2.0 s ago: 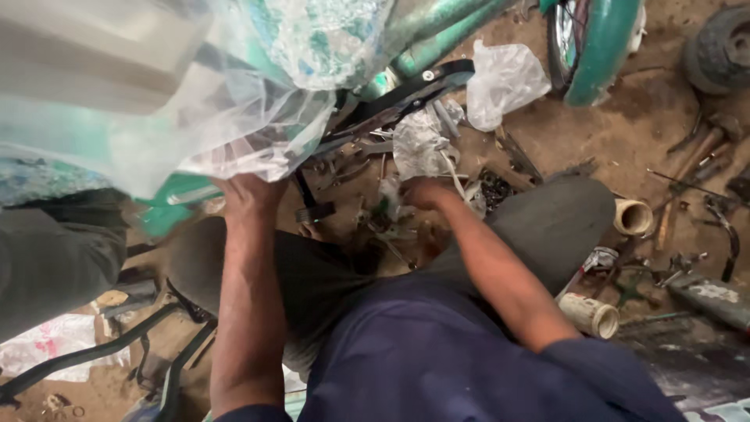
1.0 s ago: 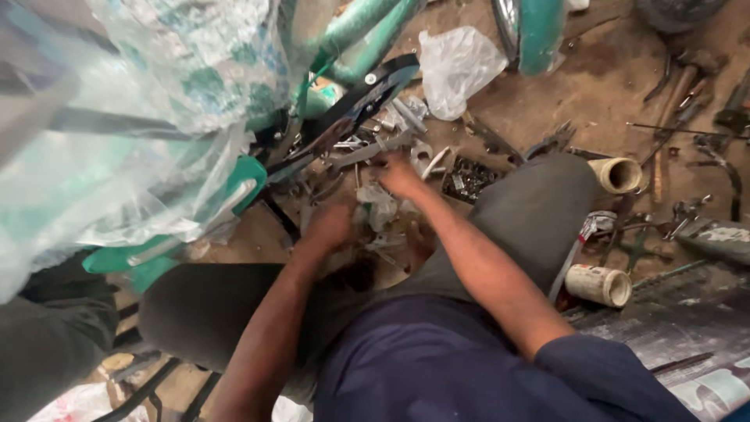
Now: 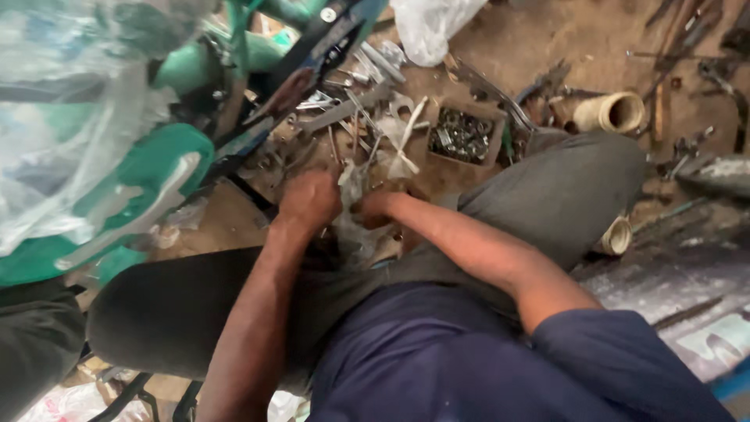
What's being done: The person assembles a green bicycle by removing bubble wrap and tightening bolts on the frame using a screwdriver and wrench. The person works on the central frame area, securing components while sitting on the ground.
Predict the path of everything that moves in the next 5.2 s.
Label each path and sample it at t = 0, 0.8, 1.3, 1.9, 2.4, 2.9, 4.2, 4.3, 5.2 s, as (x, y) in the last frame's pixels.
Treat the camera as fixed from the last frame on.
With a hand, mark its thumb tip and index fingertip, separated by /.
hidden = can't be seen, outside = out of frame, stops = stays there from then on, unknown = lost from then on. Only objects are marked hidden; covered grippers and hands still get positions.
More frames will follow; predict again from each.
silver T-shaped socket wrench: hidden hidden hidden hidden hidden hidden (339, 89) (314, 65) (273, 71)
small clear plastic bag: (350, 188) (366, 179) (331, 147) (325, 175) (304, 167) (265, 180) stops
left hand: (330, 191)/(337, 177) (351, 177)/(367, 154) (357, 176)/(371, 162) (308, 153)/(318, 132) (276, 173)/(284, 147) (256, 194)/(258, 172) (240, 96)/(225, 65) (203, 67)/(181, 28) (209, 19)/(170, 7)
right hand: (376, 217)/(376, 214) (379, 156)/(377, 146) (391, 154)/(394, 143) (373, 163)/(368, 144) (365, 131)/(364, 108) (356, 77)/(360, 75) (320, 98)/(305, 66) (297, 66)/(278, 27) (257, 56)/(228, 21)

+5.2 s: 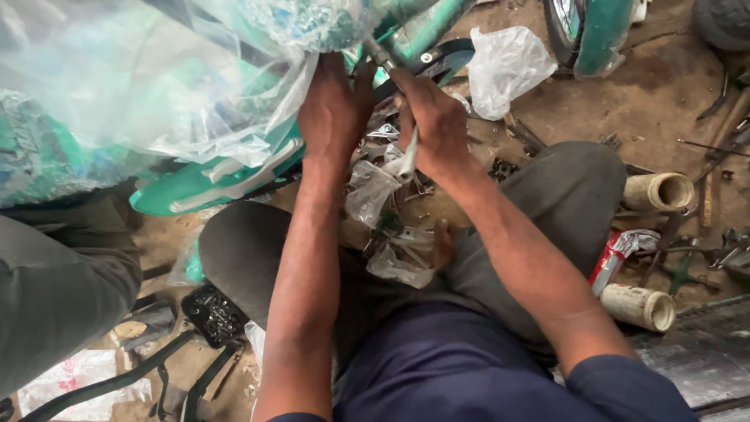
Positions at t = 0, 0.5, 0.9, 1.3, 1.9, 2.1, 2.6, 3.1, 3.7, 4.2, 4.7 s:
silver T-shaped socket wrench: (412, 111) (425, 108) (486, 108) (493, 150) (472, 155) (477, 155) (489, 160) (729, 147) outside (598, 188) (588, 195)
small clear plastic bag: (369, 192) (369, 192) (369, 192) (369, 192) (390, 192) (389, 180) (376, 189) stops
left hand: (368, 65)/(341, 52) (363, 64)/(341, 41) (381, 100)/(378, 75) (362, 157)/(372, 141) (374, 208)/(384, 187) (395, 209)/(401, 194) (453, 197)/(463, 170) (648, 165)/(672, 150) (725, 206)/(741, 193) (600, 185)/(592, 189) (597, 203)/(588, 206)
right hand: (402, 98)/(393, 71) (418, 83)/(405, 65) (477, 89)/(473, 71) (483, 135)/(480, 129) (465, 137)/(464, 130) (466, 142)/(465, 139) (487, 149)/(482, 149) (740, 144)/(726, 136) outside (710, 257)/(724, 261) (704, 270)/(718, 277)

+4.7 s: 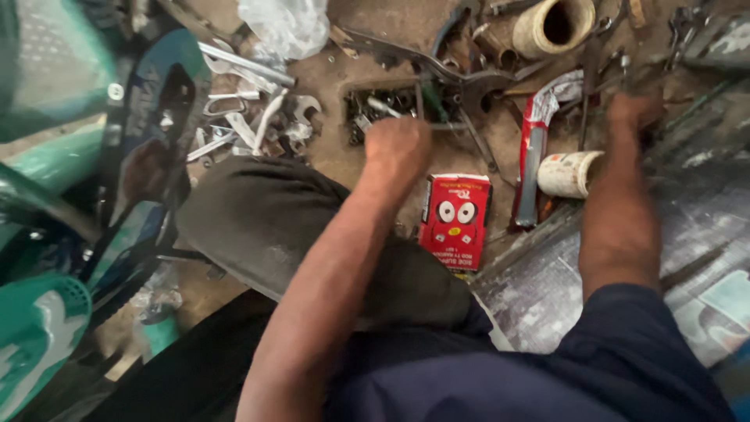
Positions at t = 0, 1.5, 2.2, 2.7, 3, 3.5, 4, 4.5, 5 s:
silver T-shaped socket wrench: (416, 123) (230, 359) hidden hidden hidden hidden hidden hidden hidden
green Y-shaped socket wrench: hidden (241, 224) (217, 253) (190, 263) (69, 246) (7, 260) outside (7, 242) (7, 215)
left hand: (420, 138)/(417, 142) (95, 398)/(85, 349) (94, 309)/(102, 287) (24, 302)/(61, 288) outside outside outside outside/(10, 327) outside/(53, 334)
right hand: (618, 96)/(636, 94) (192, 301)/(13, 263) (185, 305)/(34, 347) (152, 312)/(17, 324) (42, 296)/outside outside outside outside outside

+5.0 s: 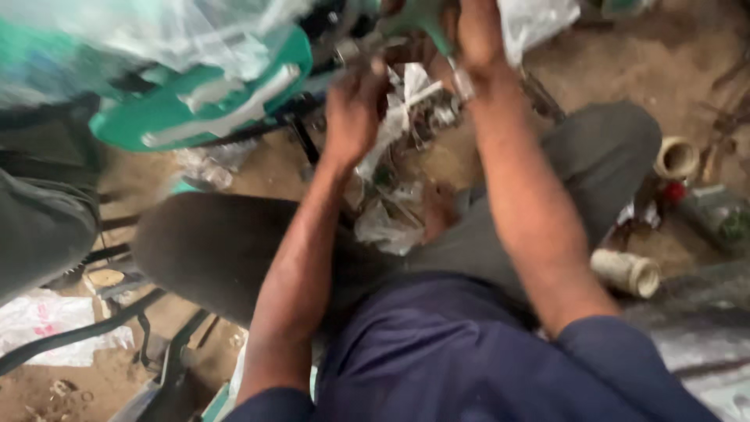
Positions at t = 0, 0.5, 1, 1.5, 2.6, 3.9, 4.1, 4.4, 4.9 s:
green Y-shaped socket wrench: (422, 14) (405, 12) (413, 16) (409, 21) (393, 11) (386, 11) stops
left hand: (383, 67)/(382, 102) (373, 63)/(374, 56) (369, 63)/(375, 108) (372, 68)/(363, 74) (349, 52)/(366, 78) (350, 54)/(365, 80) (352, 55)/(364, 83) (352, 58)/(367, 82) (337, 48)/(352, 62)
right hand: (424, 2)/(415, 3) (392, 47)/outside (430, 31)/outside outside (384, 28)/outside (386, 29)/outside (385, 27)/outside (386, 38)/outside (373, 45)/outside

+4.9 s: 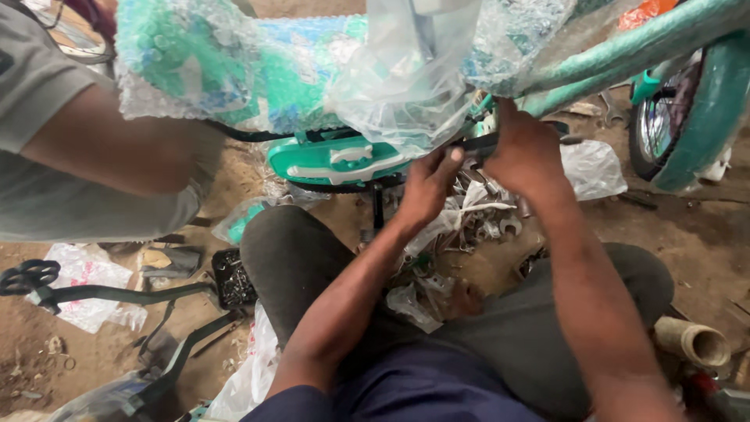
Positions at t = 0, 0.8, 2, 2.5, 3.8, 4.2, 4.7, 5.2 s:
green Y-shaped socket wrench: (506, 141) (527, 141) (526, 140) (526, 139) (526, 139) (527, 140) (523, 137) (528, 143)
left hand: (461, 152)/(464, 164) (468, 155)/(460, 156) (487, 159)/(487, 161) (486, 157)/(490, 159) (489, 159)/(491, 163) (490, 160)/(492, 164) (487, 159)/(488, 167) (482, 157)/(485, 178)
right hand: (484, 158)/(505, 99) (500, 137)/(504, 108) (499, 138)/(501, 110) (501, 137)/(504, 111) (500, 135)/(502, 111) (501, 134)/(503, 111) (500, 130)/(504, 116) (500, 131)/(506, 118)

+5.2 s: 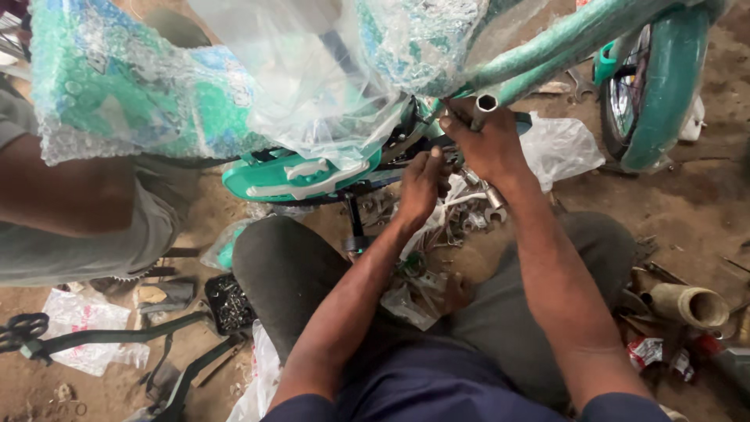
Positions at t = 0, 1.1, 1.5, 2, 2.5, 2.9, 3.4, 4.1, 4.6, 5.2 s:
green Y-shaped socket wrench: (473, 129) (461, 137) stops
left hand: (435, 148)/(443, 168) (419, 157)/(425, 150) (407, 160)/(414, 157) (414, 163)/(411, 149) (417, 166)/(414, 153) (419, 164)/(414, 144) (419, 163)/(417, 151) (419, 164)/(413, 146) (418, 164)/(415, 163) (418, 165)/(415, 157)
right hand: (444, 121)/(449, 107) (438, 137)/(454, 104) (484, 114)/(447, 106) (471, 115)/(448, 103) stops

